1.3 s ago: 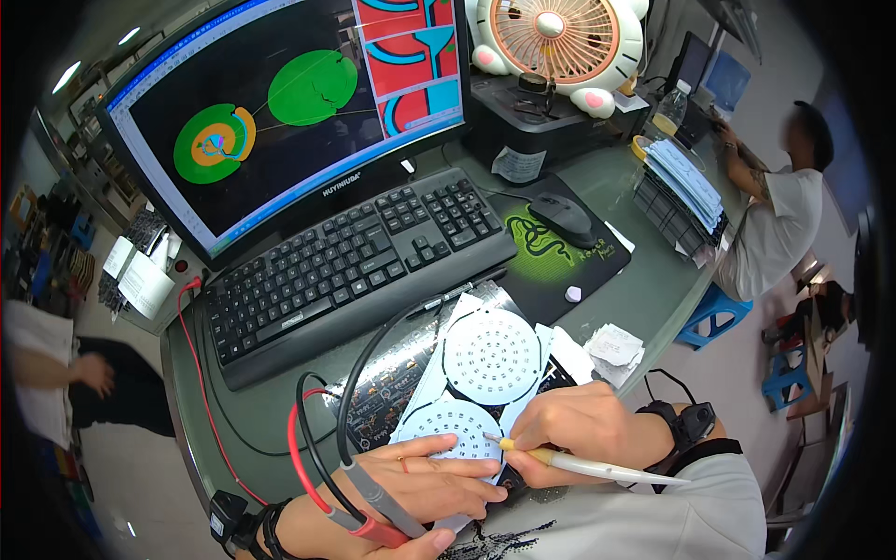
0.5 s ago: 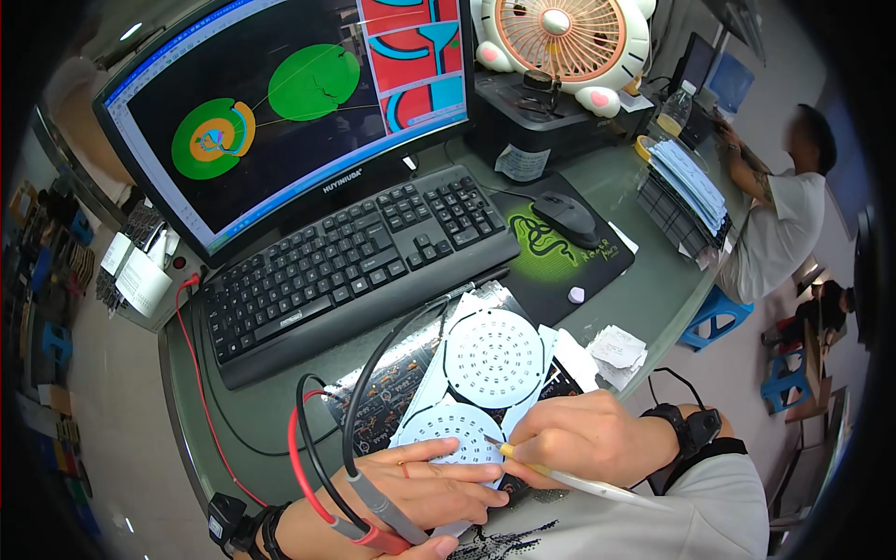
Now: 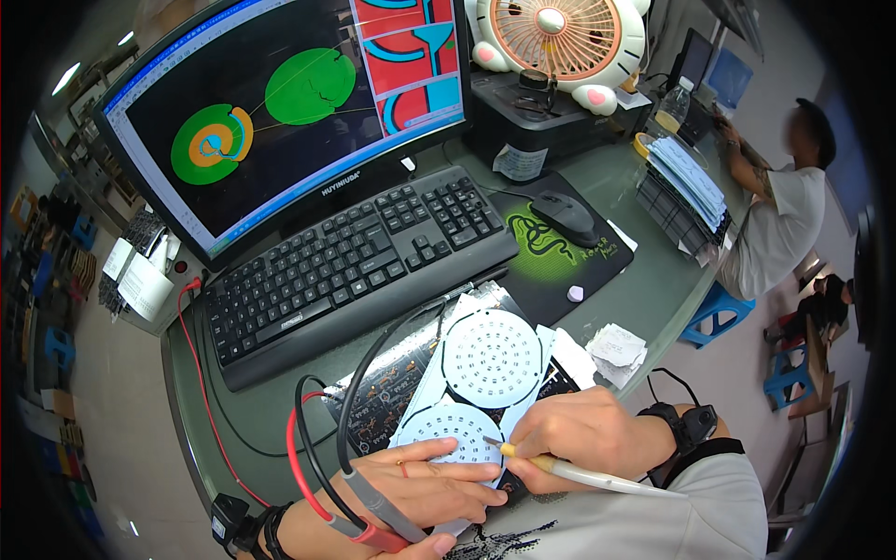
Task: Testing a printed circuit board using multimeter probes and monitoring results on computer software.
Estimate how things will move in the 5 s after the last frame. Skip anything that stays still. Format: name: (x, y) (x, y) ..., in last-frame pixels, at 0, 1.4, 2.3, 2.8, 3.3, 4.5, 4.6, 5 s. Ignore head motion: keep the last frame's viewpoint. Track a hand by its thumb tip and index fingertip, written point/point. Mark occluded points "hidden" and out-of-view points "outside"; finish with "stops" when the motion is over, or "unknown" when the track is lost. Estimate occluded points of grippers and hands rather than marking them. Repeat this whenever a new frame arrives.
red multimeter probe: hidden (379, 533) (373, 533) (375, 532) (372, 531) (366, 442) (370, 442) (374, 443)
grey multimeter probe: hidden (382, 500) (375, 504) (377, 503) (377, 501) (574, 335) (573, 337) (574, 344)
white craft knife with yellow grip: (585, 475) (579, 485) (587, 441) (585, 438) (585, 434) (575, 343) stops
right hand: (512, 463)/(535, 450) (515, 465)/(534, 453) (545, 442)/(512, 432) (541, 434)/(511, 431) (544, 436)/(507, 427) (522, 391)/(536, 366) (521, 396)/(533, 371) (519, 403)/(535, 374)

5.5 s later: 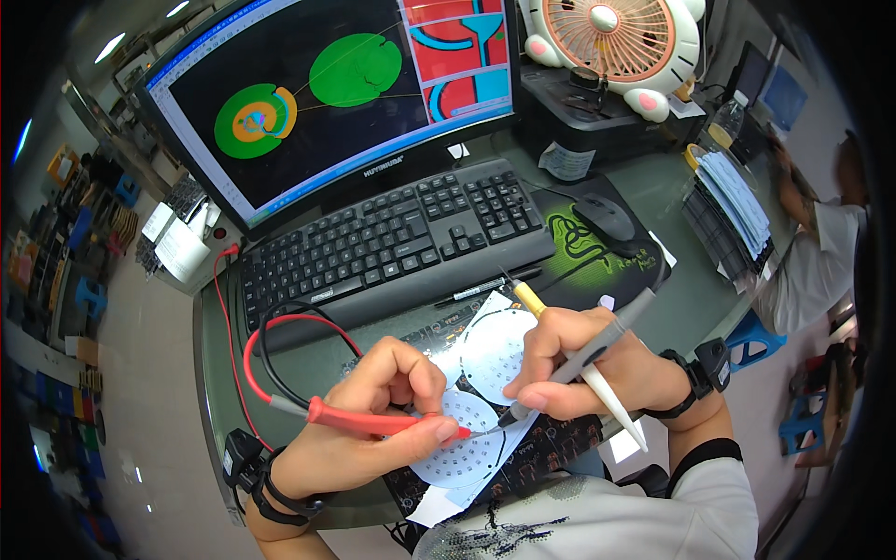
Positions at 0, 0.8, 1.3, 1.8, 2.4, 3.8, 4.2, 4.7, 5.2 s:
red multimeter probe: (375, 424) (286, 419) (296, 410) (308, 390) (368, 434) (352, 373) stops
grey multimeter probe: (584, 357) (244, 302) (248, 299) (290, 317) (388, 360) (376, 307) stops
white craft knife with yellow grip: (584, 365) (540, 304) (535, 288) (666, 226) (588, 372) (580, 372) (580, 374) (581, 373) (597, 344)
white paint marker: hidden hidden hidden (615, 283) (570, 362) (579, 367) (580, 371) (579, 372) (576, 341)
left hand: (455, 431)/(425, 389) (277, 348)/(291, 402) (285, 340)/(302, 398) (366, 369)/(430, 328) (442, 438)/(442, 480) (410, 368)/(411, 429) stops
right hand: (520, 408)/(542, 380) (527, 330)/(523, 304) (538, 322)/(525, 298) (624, 255)/(586, 195) (495, 429)/(516, 383) (516, 415)/(539, 388) (521, 408)/(539, 389) (518, 418)/(542, 388) (538, 374)/(551, 350)

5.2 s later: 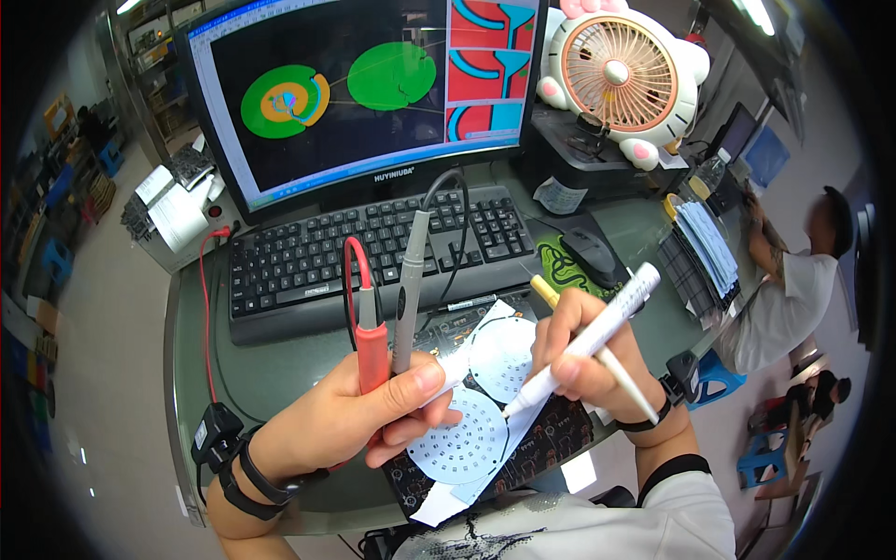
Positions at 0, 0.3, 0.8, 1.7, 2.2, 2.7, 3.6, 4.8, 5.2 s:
red multimeter probe: (372, 361) (371, 377) (381, 415) (453, 371) (385, 395) (400, 410) (403, 429) (431, 438) (447, 433)
grey multimeter probe: (409, 298) (401, 305) (414, 336) (524, 304) (582, 337) (571, 356) (570, 358) (464, 355) (474, 359)
white craft knife with yellow grip: (599, 347) (623, 323) (579, 367) (581, 353) (606, 348) (586, 363) (584, 369) (523, 262) (526, 259)
white paint marker: (584, 343) (572, 318) (542, 326) (497, 311) (478, 304) (478, 304) (478, 304) hidden hidden
white circuit board with two discs: (482, 398) (482, 398) (482, 398) (482, 398) (482, 398) (482, 398) (482, 398) (482, 398) (490, 369)
left hand: (438, 358)/(426, 425) (433, 372)/(431, 427) (445, 406)/(435, 430) (514, 370)/(490, 412) (451, 389)/(434, 396) (465, 426)/(439, 395) (461, 441)/(434, 409) (463, 405)/(428, 408) (478, 411)/(430, 409)
right hand: (550, 371)/(555, 354) (566, 325)/(554, 315) (489, 387)/(498, 359) (513, 367)/(487, 343) (542, 360)/(556, 351) (528, 393)/(542, 375) (522, 397)/(541, 378) (487, 285)/(498, 269) (485, 264)/(496, 250)

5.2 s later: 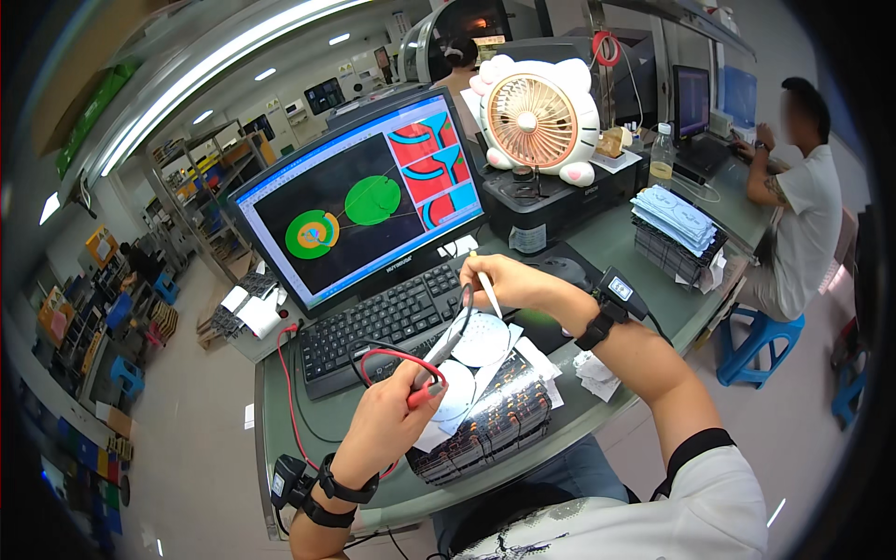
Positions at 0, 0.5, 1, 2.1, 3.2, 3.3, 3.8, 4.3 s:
red multimeter probe: (421, 396) (410, 388) (349, 348) (347, 342) (331, 441) stops
grey multimeter probe: (438, 354) (425, 351) (337, 314) (338, 313) (328, 415) stops
white craft knife with yellow grip: (489, 291) (467, 251) (448, 358) (616, 329) (657, 206) (597, 249) (542, 312) (542, 312)
white circuit board with two discs: (463, 365) (439, 299) (406, 293) (431, 308) (662, 210) (671, 209) hidden hidden
left hand: (450, 388)/(422, 393) (424, 378)/(408, 370) (384, 336)/(378, 352) (382, 341)/(376, 351) (315, 428)/(323, 432) (311, 443)/(320, 440) (334, 491)/(289, 472) (337, 492)/(293, 470)
right hand: (463, 304)/(469, 292) (481, 220)/(480, 230) (419, 369)/(421, 350) (583, 358)/(583, 330) (652, 203)/(659, 200) (605, 250)/(611, 244) (624, 220)/(645, 184) (659, 247)/(670, 198)

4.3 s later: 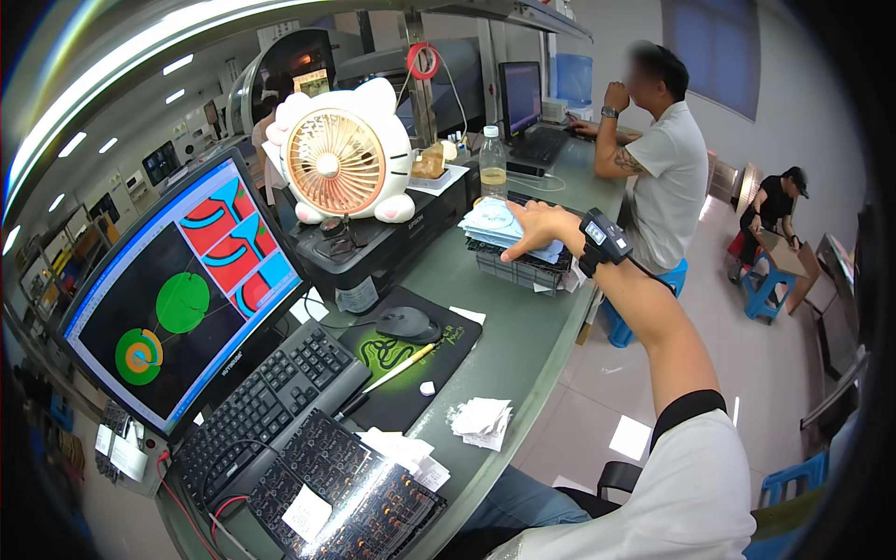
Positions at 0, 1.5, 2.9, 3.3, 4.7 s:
stack of white circuit boards: (510, 227) (516, 212) hidden hidden (364, 241)
right hand: (510, 261)/(512, 205) (527, 228)/(518, 209) unknown

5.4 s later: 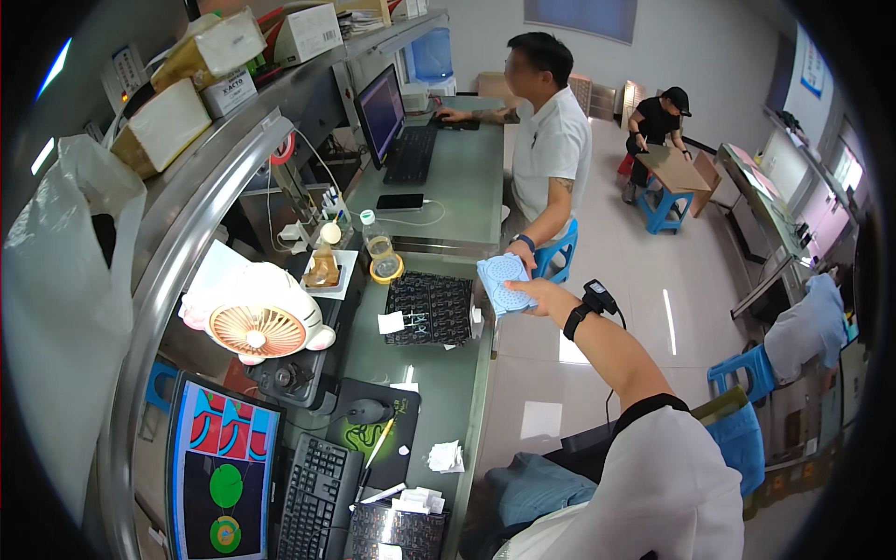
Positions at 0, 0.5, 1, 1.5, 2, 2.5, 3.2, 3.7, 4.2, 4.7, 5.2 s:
white craft knife with yellow grip: (378, 444) (378, 444) (378, 444) (378, 444) (378, 444) (378, 444) (378, 444) (372, 439) (360, 420) (382, 451) (427, 491)
stack of white circuit boards: (505, 283) (523, 271) hidden hidden hidden hidden hidden hidden (469, 288) stops
left hand: outside outside outside outside outside outside outside/(496, 557) outside/(493, 559) outside outside outside/(329, 557)
right hand: (503, 286)/(504, 287) (521, 275)/(521, 270) (544, 335)/(550, 332) (516, 388)/(522, 387) (513, 389)/(518, 388) (516, 408)/(522, 399) (464, 444)/(469, 438) (381, 425)/(376, 425) (366, 427)/(365, 424) (368, 467)/(368, 467) (441, 515)/(425, 491)

